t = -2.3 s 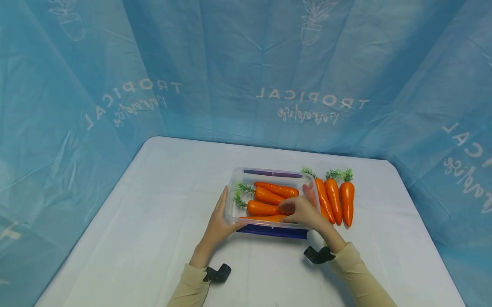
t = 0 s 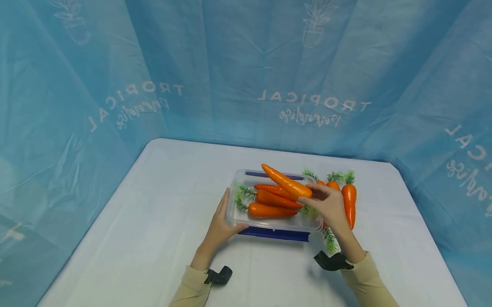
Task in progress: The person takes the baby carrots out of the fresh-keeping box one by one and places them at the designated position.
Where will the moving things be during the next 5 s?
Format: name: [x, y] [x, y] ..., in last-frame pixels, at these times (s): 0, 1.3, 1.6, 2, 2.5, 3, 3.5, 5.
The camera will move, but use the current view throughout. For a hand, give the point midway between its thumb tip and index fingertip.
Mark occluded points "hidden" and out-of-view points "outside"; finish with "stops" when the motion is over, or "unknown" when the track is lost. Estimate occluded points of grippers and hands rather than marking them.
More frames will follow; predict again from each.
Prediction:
orange toy carrot with green leaves: [288, 183] [366, 195] [367, 201] [364, 206] stops
right hand: [296, 191] [365, 203] [367, 209] [362, 213] [359, 213] [349, 199] [306, 191] [272, 207]

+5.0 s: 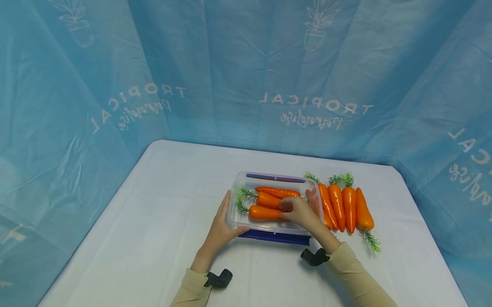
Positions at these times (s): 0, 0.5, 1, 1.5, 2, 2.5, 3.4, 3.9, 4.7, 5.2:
orange toy carrot with green leaves: [271, 214] [270, 217] [270, 218] [269, 211] [275, 203] [300, 194] [339, 198] [336, 201] [337, 212] [347, 243]
right hand: [273, 209] [273, 217] [273, 218] [271, 210] [281, 205] [308, 197] [341, 203] [333, 206] [331, 199] [309, 186]

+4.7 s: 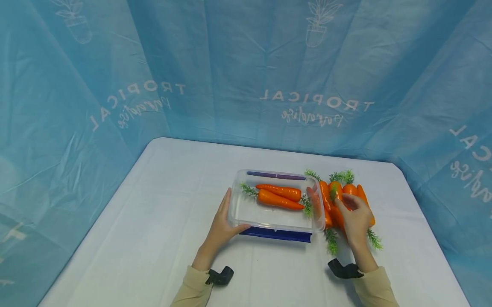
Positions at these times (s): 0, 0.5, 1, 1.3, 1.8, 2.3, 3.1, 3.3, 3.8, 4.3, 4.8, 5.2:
orange toy carrot with green leaves: [338, 210] [353, 244] stops
orange toy carrot with green leaves: [278, 200] [278, 200] [278, 200] [278, 200] [278, 201] [277, 204] [274, 203] [279, 197] [310, 180] [338, 186] [341, 199] [340, 199]
right hand: [332, 196] [310, 184] [283, 186] [276, 194] [278, 197] [278, 205] [275, 204] [281, 199] [309, 185] [336, 189] [338, 202] [336, 205]

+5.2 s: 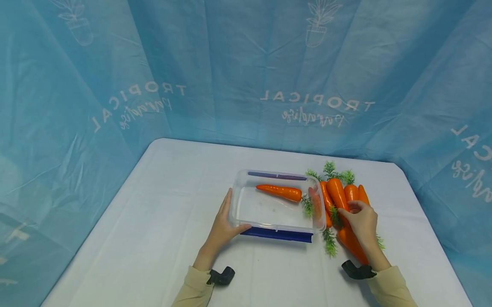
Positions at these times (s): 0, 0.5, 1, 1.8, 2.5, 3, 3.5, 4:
orange toy carrot with green leaves: [281, 192] [281, 192] [281, 192] [281, 192] [281, 192] [280, 194] [278, 189] [285, 182]
right hand: [337, 205] [340, 197] [319, 185] [290, 183] [285, 189] [285, 196] [283, 191] [292, 186]

